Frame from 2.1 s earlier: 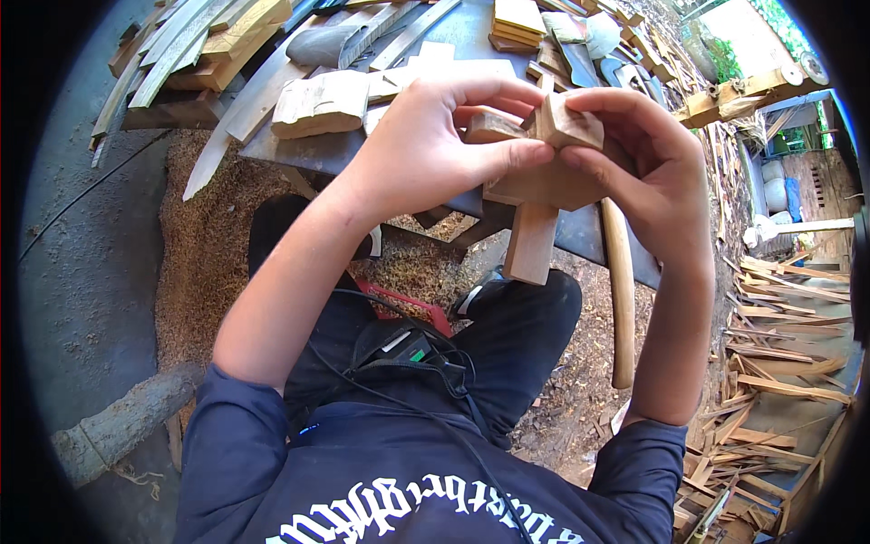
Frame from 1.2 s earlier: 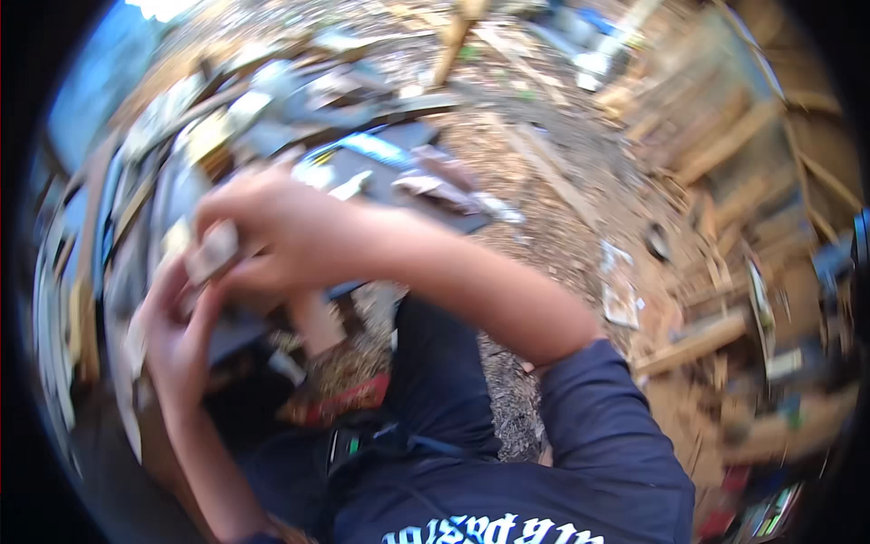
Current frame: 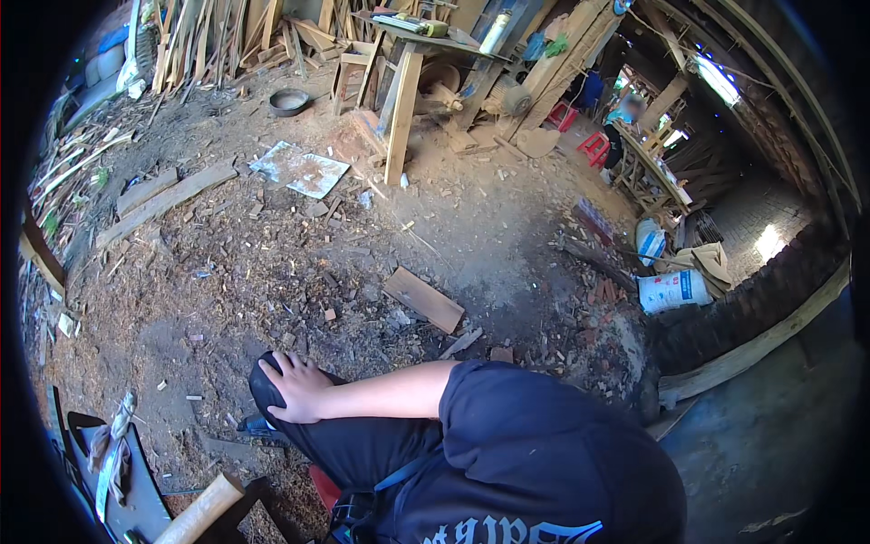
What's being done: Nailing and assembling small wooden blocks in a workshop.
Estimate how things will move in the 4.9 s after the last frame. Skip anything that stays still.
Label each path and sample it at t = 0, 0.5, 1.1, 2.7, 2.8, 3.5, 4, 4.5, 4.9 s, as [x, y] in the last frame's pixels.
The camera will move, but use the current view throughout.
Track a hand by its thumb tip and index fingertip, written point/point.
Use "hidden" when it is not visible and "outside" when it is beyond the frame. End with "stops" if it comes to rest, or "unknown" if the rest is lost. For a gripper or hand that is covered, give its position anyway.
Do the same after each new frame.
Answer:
right hand: [275, 410]/[265, 360] [275, 410]/[265, 363] [432, 377]/[319, 195] [285, 415]/[274, 403] [274, 419]/[267, 409] [267, 434]/[263, 429] [284, 501]/[281, 504] outside unknown

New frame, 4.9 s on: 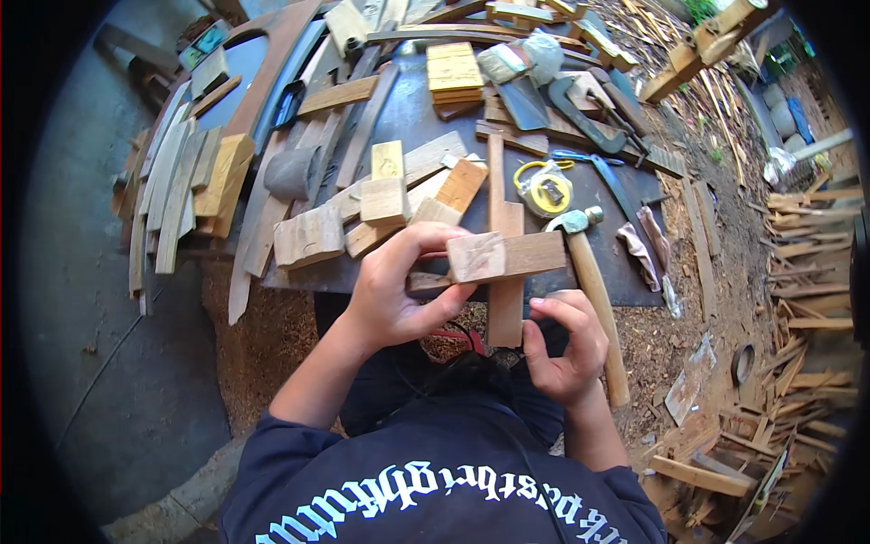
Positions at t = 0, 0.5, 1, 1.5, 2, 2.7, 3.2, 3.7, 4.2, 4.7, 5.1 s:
small wooden block: [476, 258] [530, 345] [547, 281] stops
square wooden panel with attached blocks: [517, 256] [494, 258] [487, 256] [547, 156] [524, 93] [534, 109] stops
left hand: [465, 289]/[455, 240] [483, 348]/[503, 318] [438, 300]/[435, 238] [493, 176]/[486, 131] [499, 72]/[475, 58] [453, 146]/[454, 145] [491, 192]/[486, 185] [506, 285]/[532, 271] [516, 275]/[536, 236] [539, 307]/[556, 265] [637, 477]/[624, 419]
right hand: [525, 321]/[537, 300] [519, 363]/[536, 337] [549, 302]/[553, 291] [540, 309]/[550, 290] [521, 324]/[529, 297] [559, 322]/[572, 294] [581, 303]/[604, 281] [588, 295]/[602, 284] stops

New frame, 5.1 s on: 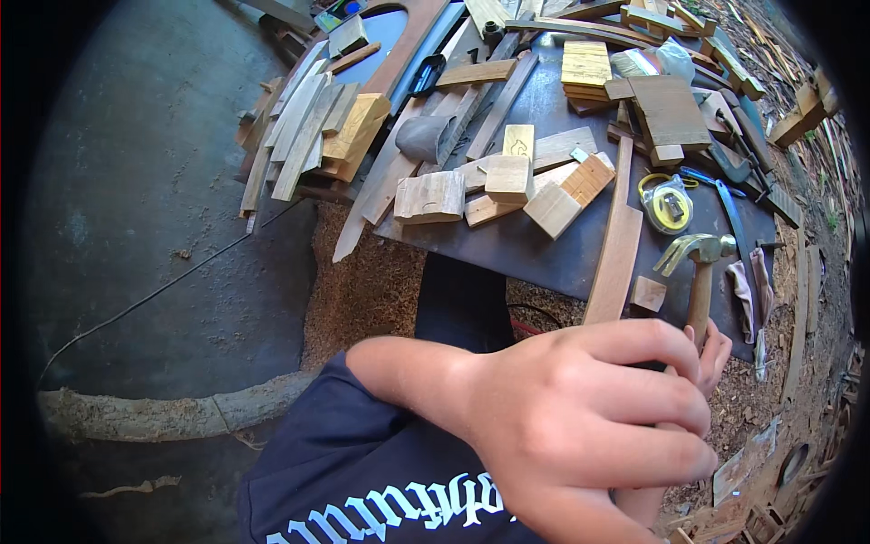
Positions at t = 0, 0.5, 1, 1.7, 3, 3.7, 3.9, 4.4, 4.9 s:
claw hammer with wooden handle: [699, 310] [704, 308] [694, 311] [693, 311] [664, 389] [664, 389] [665, 390] [660, 382] [657, 380]
left hand: [667, 519]/[680, 453] [657, 436]/[685, 425] [619, 280]/[645, 219] [627, 283]/[651, 231] [636, 281]/[651, 232] [634, 279]/[647, 232] [632, 278]/[646, 233] [635, 284]/[654, 245] [637, 286]/[654, 251]
right hand: [691, 329]/[705, 319] [693, 332]/[708, 321] [682, 327]/[702, 315] [677, 325]/[701, 314] [691, 319]/[658, 326] [687, 318]/[655, 326] [686, 319]/[655, 325] [684, 312]/[644, 315] [681, 306]/[642, 308]

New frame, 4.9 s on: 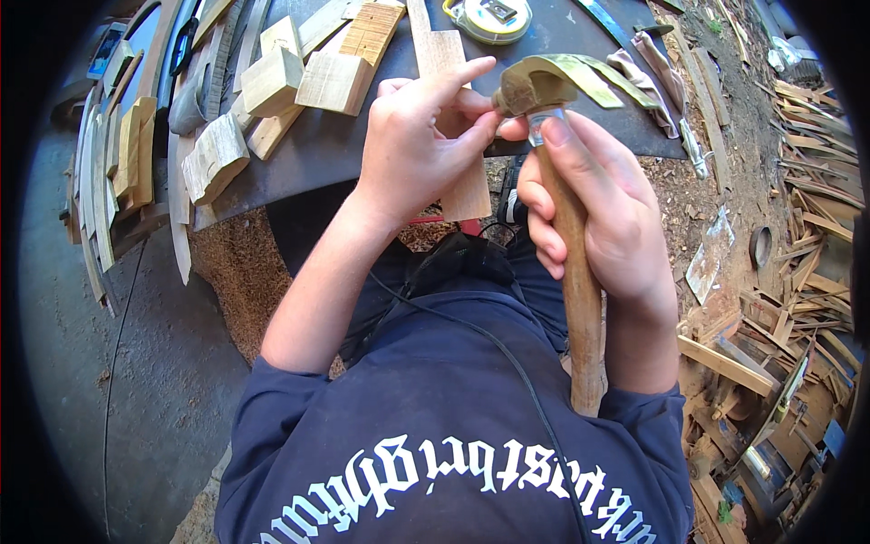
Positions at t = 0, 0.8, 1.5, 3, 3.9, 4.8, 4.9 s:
small wooden block: [515, 118] [515, 118] [515, 118] [512, 122] [549, 118] hidden hidden
claw hammer with wooden handle: [574, 224] [582, 219] [591, 202] [633, 256] [636, 230] stops
small metal nail: hidden [512, 110] [512, 107] hidden hidden [572, 114] [573, 113]
left hand: [493, 118]/[495, 67] [495, 118]/[498, 65] [490, 117]/[495, 59] [515, 158]/[503, 61] [555, 116]/[549, 100] [571, 130]/[560, 112] [572, 131]/[565, 114]
right hand: [560, 110]/[505, 137] [582, 105]/[520, 130] [606, 105]/[529, 109] [659, 176]/[615, 171] [627, 158]/[608, 149] [629, 159]/[614, 149] [631, 155]/[614, 145]

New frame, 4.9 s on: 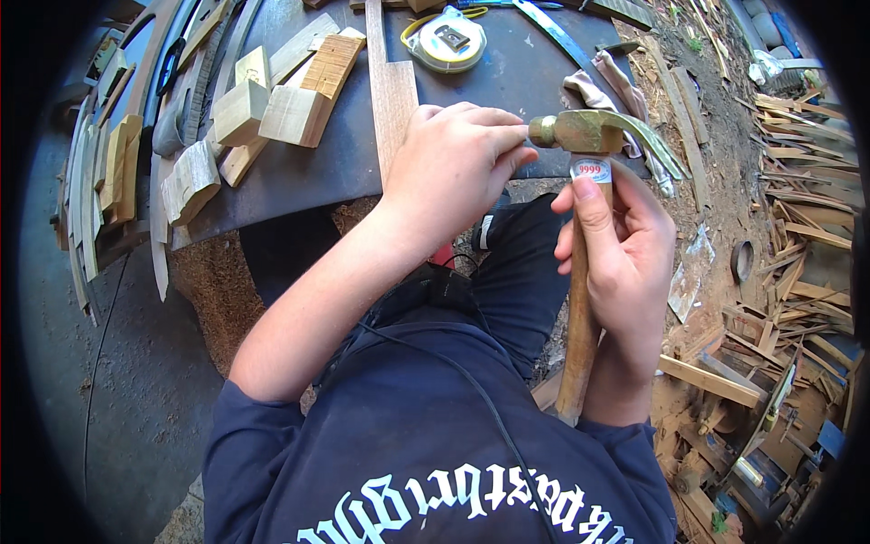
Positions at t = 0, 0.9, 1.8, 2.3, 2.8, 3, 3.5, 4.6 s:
claw hammer with wooden handle: [586, 252] [576, 247] [579, 262] [604, 244] [591, 252] [612, 244] [624, 243] [591, 239]
left hand: [526, 156]/[519, 140] [522, 152]/[523, 138] [517, 163]/[522, 126] [511, 159]/[517, 85] [511, 162]/[516, 82] [503, 166]/[507, 85] [509, 161]/[509, 83] [512, 156]/[511, 84]
right hand: [578, 177]/[564, 168] [564, 181]/[559, 173] [570, 185]/[568, 166] [603, 189]/[599, 168] [588, 193]/[584, 170] [620, 198]/[617, 164] [626, 188]/[621, 162] [557, 178]/[565, 167]

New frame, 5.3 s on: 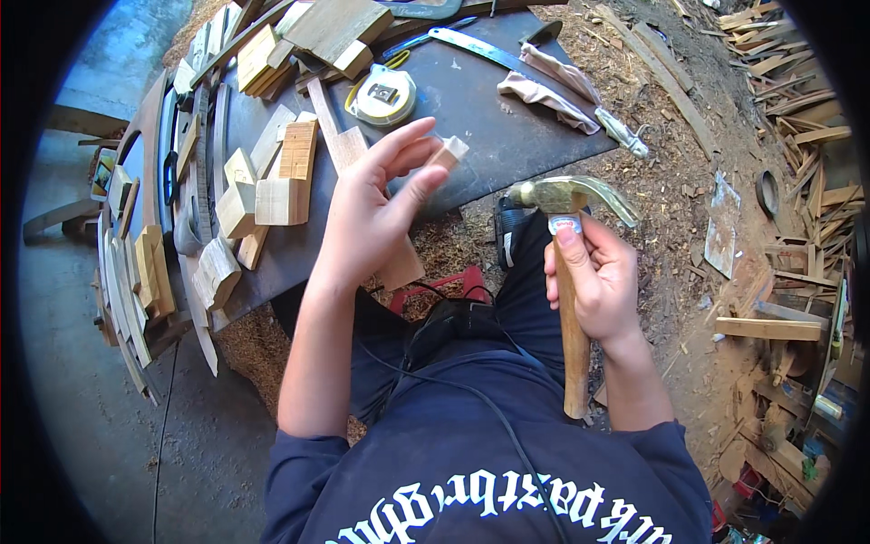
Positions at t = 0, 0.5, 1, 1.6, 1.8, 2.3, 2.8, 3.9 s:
small wooden block: [447, 155] [459, 176] [466, 171] [457, 161] [435, 149] [408, 141] [327, 250] [306, 251]
claw hammer with wooden handle: [570, 286] [562, 252] [554, 261] [568, 266] [567, 284] [541, 288] [514, 194] [443, 112]
left hand: [440, 169]/[435, 125] [460, 194]/[440, 122] [469, 188]/[454, 122] [460, 183]/[438, 119] [422, 156]/[426, 116] [377, 131]/[420, 126] [340, 262]/[302, 215] [311, 257]/[296, 228]
right hand: [565, 224]/[546, 231] [515, 195]/[531, 206] [508, 191]/[515, 181] [555, 192]/[543, 201] [555, 216]/[542, 233] [522, 227]/[515, 246] [506, 176]/[503, 140] [355, 46]/outside

